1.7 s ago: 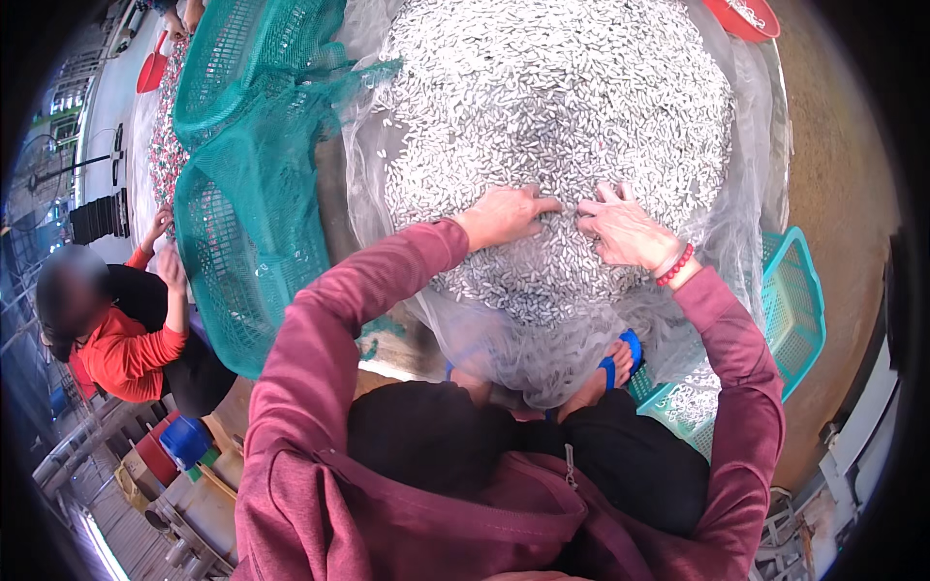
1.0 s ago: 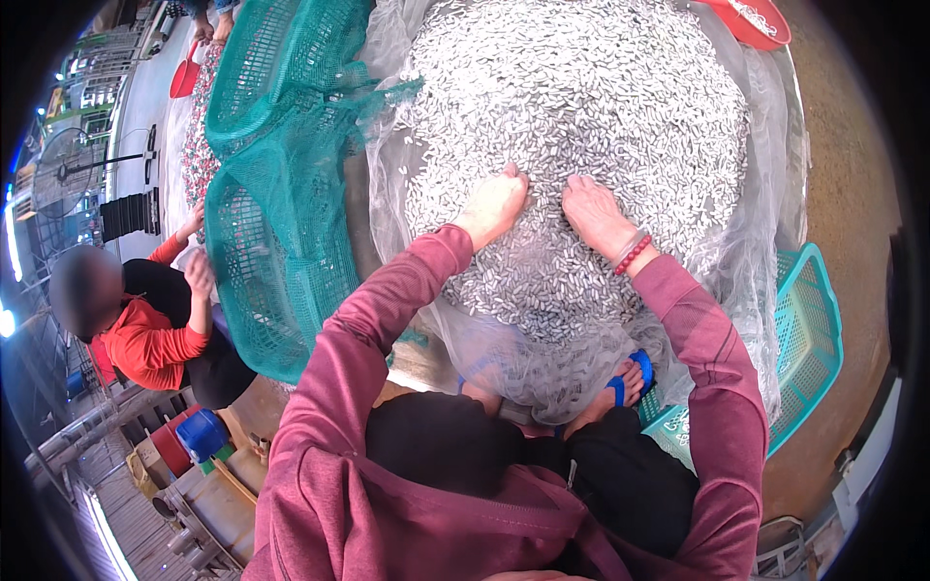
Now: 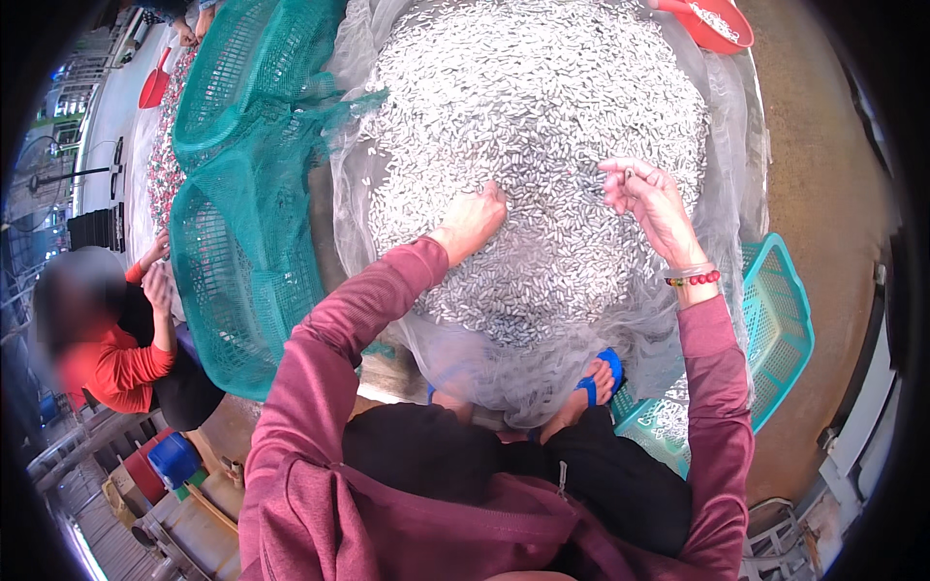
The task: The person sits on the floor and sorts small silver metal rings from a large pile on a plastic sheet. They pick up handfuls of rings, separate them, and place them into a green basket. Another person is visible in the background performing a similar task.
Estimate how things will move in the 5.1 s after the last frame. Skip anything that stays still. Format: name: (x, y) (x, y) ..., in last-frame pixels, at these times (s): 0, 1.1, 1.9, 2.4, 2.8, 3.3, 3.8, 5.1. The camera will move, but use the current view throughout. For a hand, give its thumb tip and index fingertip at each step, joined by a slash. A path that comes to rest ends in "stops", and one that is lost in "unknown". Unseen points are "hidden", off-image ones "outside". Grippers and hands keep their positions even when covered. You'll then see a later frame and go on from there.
handful of silver metal rings: (628, 174) hidden hidden (684, 217) (665, 206) (635, 190) (655, 207) (640, 206)
left hand: (484, 212)/(489, 205) (511, 178)/(491, 183) (568, 220)/(560, 219) (512, 209)/(511, 194) (534, 198)/(531, 189) (588, 168)/(579, 174) (546, 179)/(544, 169) (508, 201)/(525, 176)
right hand: (622, 178)/(601, 167) (571, 226)/(565, 203) (615, 230)/(612, 232) (686, 207)/(681, 197) (679, 200)/(679, 212) (641, 186)/(641, 198) (650, 196)/(641, 194) (642, 186)/(620, 206)

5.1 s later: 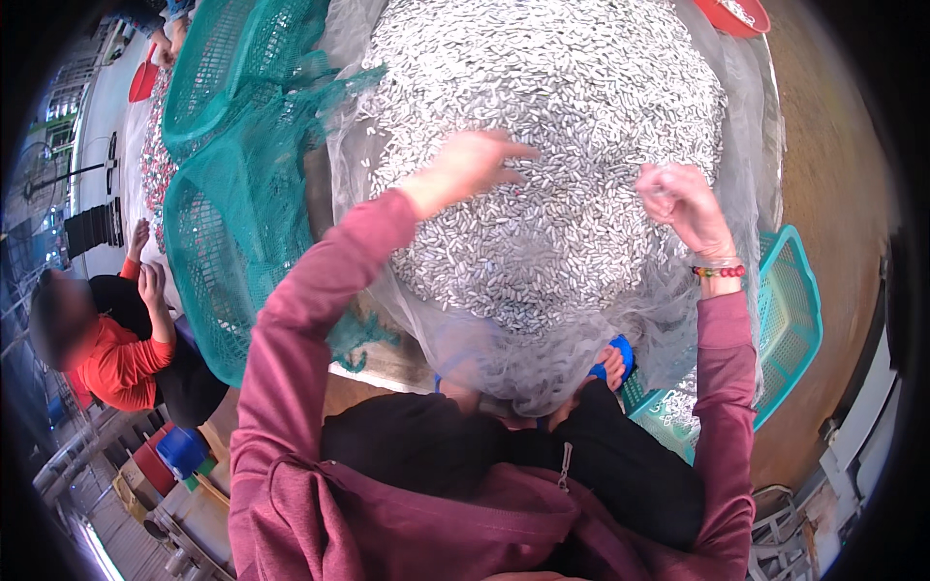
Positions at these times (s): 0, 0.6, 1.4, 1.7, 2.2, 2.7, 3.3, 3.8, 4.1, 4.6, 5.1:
handful of silver metal rings: (661, 193) (620, 174) (608, 195) hidden hidden hidden (667, 203) (642, 199) (617, 200) (718, 304) (794, 435)
left hand: (517, 182)/(536, 156) (456, 143)/(471, 130) (466, 193)/(477, 204) (457, 195)/(476, 196) (483, 191)/(493, 178) (474, 133)/(477, 147) (379, 122)/(387, 134) (464, 154)/(458, 147) (510, 150)/(515, 132) (614, 273)/(647, 252) (602, 143)/(655, 147)
right hand: (664, 172)/(639, 192) (600, 175)/(609, 172) (588, 205)/(596, 198) (542, 200)/(534, 196) (559, 207)/(564, 202) (600, 186)/(606, 186) (668, 171)/(664, 199) (633, 161)/(633, 179) (617, 158)/(585, 167) (626, 208)/(595, 200) (826, 454)/(788, 426)

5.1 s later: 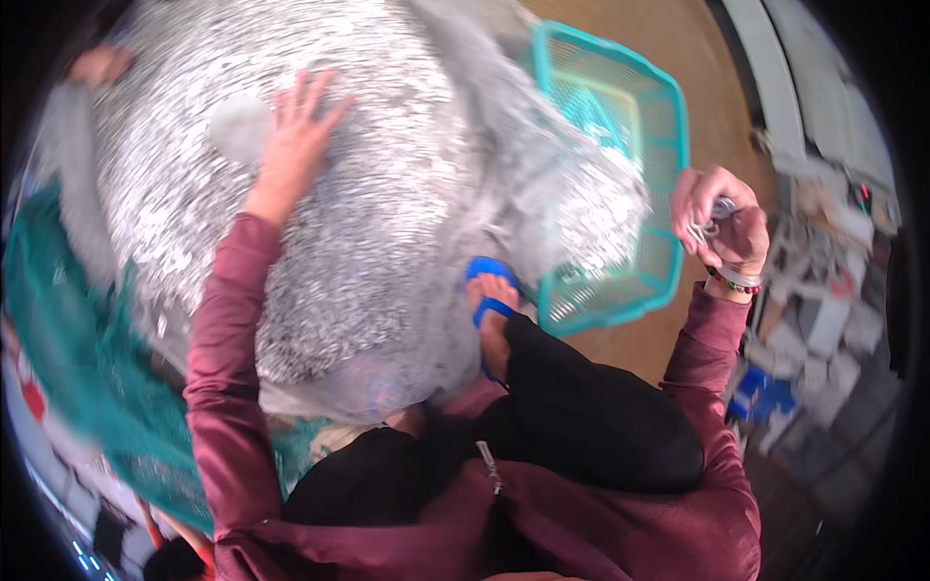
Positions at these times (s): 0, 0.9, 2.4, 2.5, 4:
handful of silver metal rings: hidden hidden (347, 193) (345, 196) (331, 207)
left hand: (312, 136)/(351, 94) (260, 273)/(272, 249) (282, 253)/(279, 234) (284, 252)/(282, 236) (270, 218)/(292, 214)
right hand: (771, 214)/(697, 216) (328, 167)/(320, 145) (345, 211)/(344, 207) (342, 212)/(341, 209) (322, 187)/(315, 207)

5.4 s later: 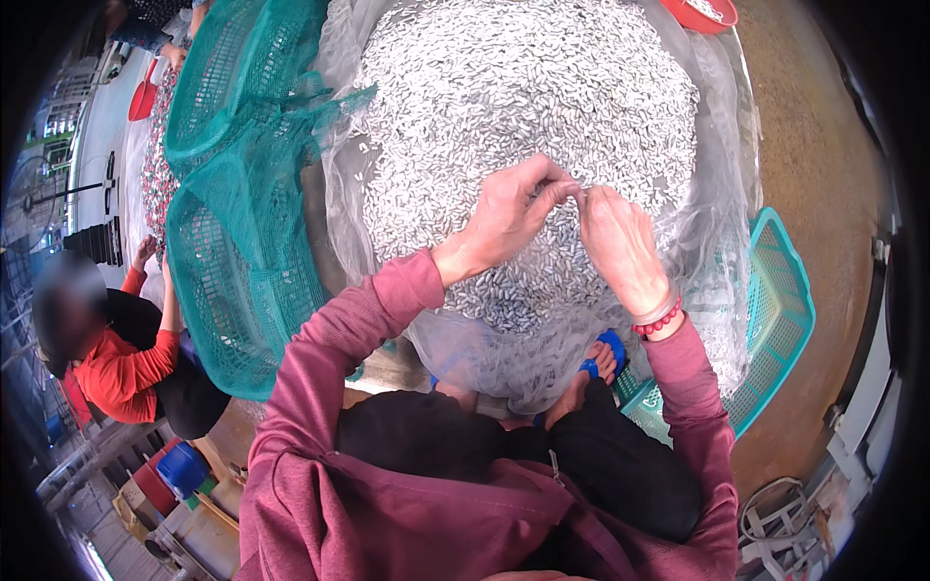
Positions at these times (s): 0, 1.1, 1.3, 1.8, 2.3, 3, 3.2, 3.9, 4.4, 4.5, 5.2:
handful of silver metal rings: hidden hidden hidden (615, 201) (566, 204) (590, 218) (612, 220) (630, 216) (643, 212) (657, 209) (644, 209)
handful of silver metal rings: hidden hidden hidden (466, 180) (479, 185) (497, 192) (514, 187) (498, 163) hidden hidden hidden
left hand: (573, 189)/(567, 182) (516, 189)/(514, 185) (519, 203)/(522, 190) (488, 156)/(491, 166) (500, 213)/(497, 205) (524, 175)/(521, 183) (535, 202)/(527, 202) (520, 145)/(526, 155) (535, 199)/(526, 188) (538, 191)/(523, 191) (570, 179)/(562, 169)
right hand: (583, 202)/(585, 196) (554, 210)/(560, 209) (554, 207)/(559, 207) (606, 183)/(607, 188) (544, 214)/(552, 209) (594, 198)/(573, 184) (615, 199)/(584, 179) (575, 186)/(583, 190) (632, 176)/(633, 191) (662, 165)/(659, 196) (587, 170)/(596, 169)

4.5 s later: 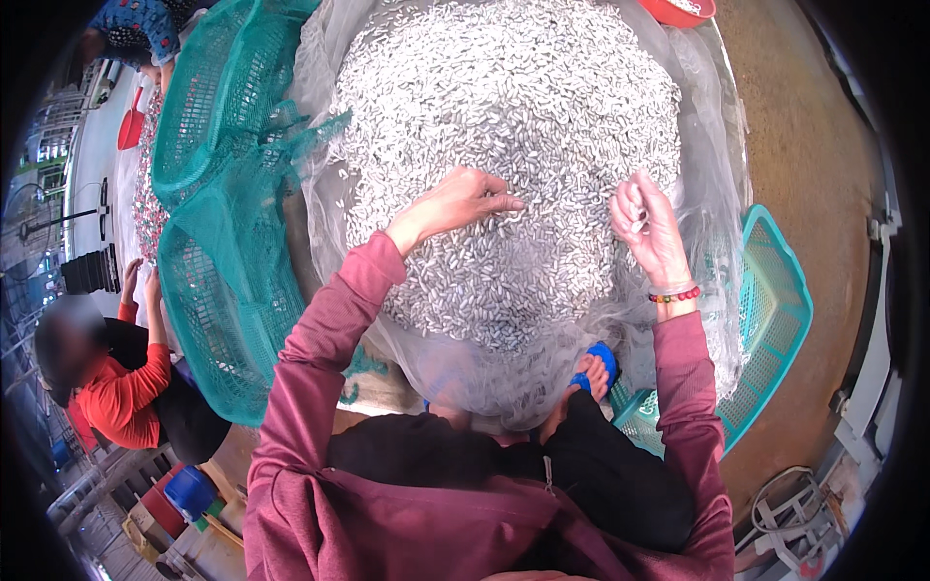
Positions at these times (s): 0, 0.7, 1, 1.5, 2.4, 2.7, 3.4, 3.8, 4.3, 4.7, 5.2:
handful of silver metal rings: (639, 219) (626, 220) (620, 221) hidden hidden hidden hidden hidden hidden hidden hidden
handful of silver metal rings: hidden hidden hidden hidden hidden hidden hidden (581, 244) (569, 236) (561, 231) (562, 232)
left hand: (516, 210)/(501, 210) (551, 192)/(542, 182) (525, 177)/(519, 169) (596, 260)/(612, 245) (547, 161)/(548, 159) (477, 174)/(486, 178) (477, 202)/(476, 184) (490, 195)/(482, 191) (474, 203)/(463, 197) (490, 208)/(476, 203) (461, 182)/(458, 198)
right hand: (642, 174)/(640, 205) (568, 181)/(578, 179) (626, 199)/(608, 203) (595, 207)/(565, 207) (763, 273)/(753, 244) (590, 168)/(617, 149) (539, 214)/(551, 223) (574, 215)/(578, 247) (543, 232)/(539, 231) (557, 222)/(550, 185) (530, 232)/(535, 222)

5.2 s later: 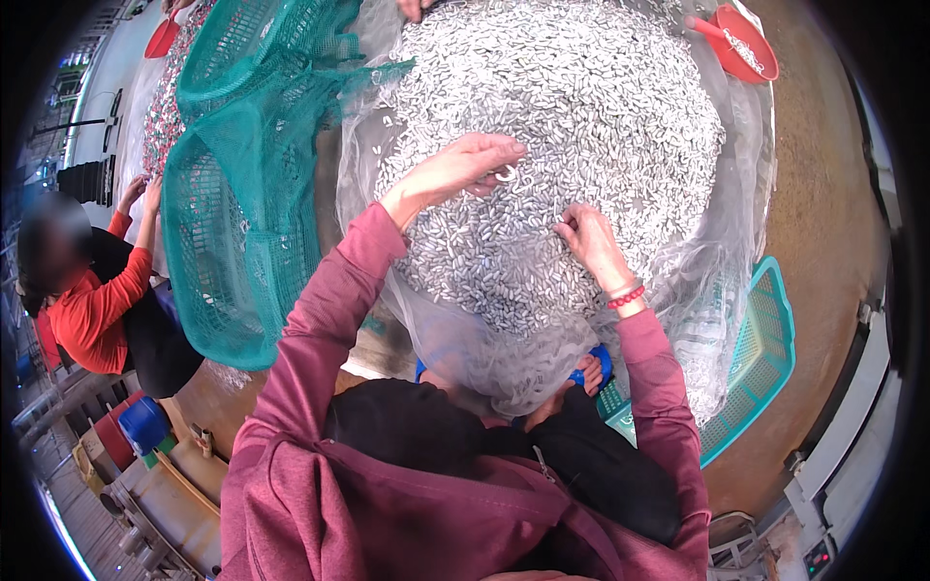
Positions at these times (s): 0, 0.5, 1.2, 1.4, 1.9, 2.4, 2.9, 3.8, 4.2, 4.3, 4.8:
handful of silver metal rings: (600, 231) (603, 232) (630, 240) (637, 242) (656, 248) (692, 239) (687, 248) (678, 265) (694, 290) (711, 310) (693, 295)
handful of silver metal rings: (504, 173) hidden hidden hidden hidden hidden (554, 151) hidden hidden hidden (584, 197)
left hand: (525, 158)/(515, 172) (524, 188)/(512, 181) (573, 190)/(575, 187) (564, 204)/(557, 196) (565, 188)/(565, 180) (569, 203)/(568, 200) (587, 132)/(586, 140) (639, 184)/(627, 178) (714, 199)/(726, 189) (704, 181)/(717, 178) (586, 208)/(600, 205)
right hand: (562, 224)/(568, 216) (601, 213)/(595, 217) (586, 241)/(589, 253) (597, 237)/(597, 242) (661, 231)/(657, 245) (700, 215)/(683, 214) (628, 227)/(624, 224) (689, 256)/(680, 227) (712, 271)/(694, 249) (729, 289)/(713, 267) (710, 276)/(697, 264)

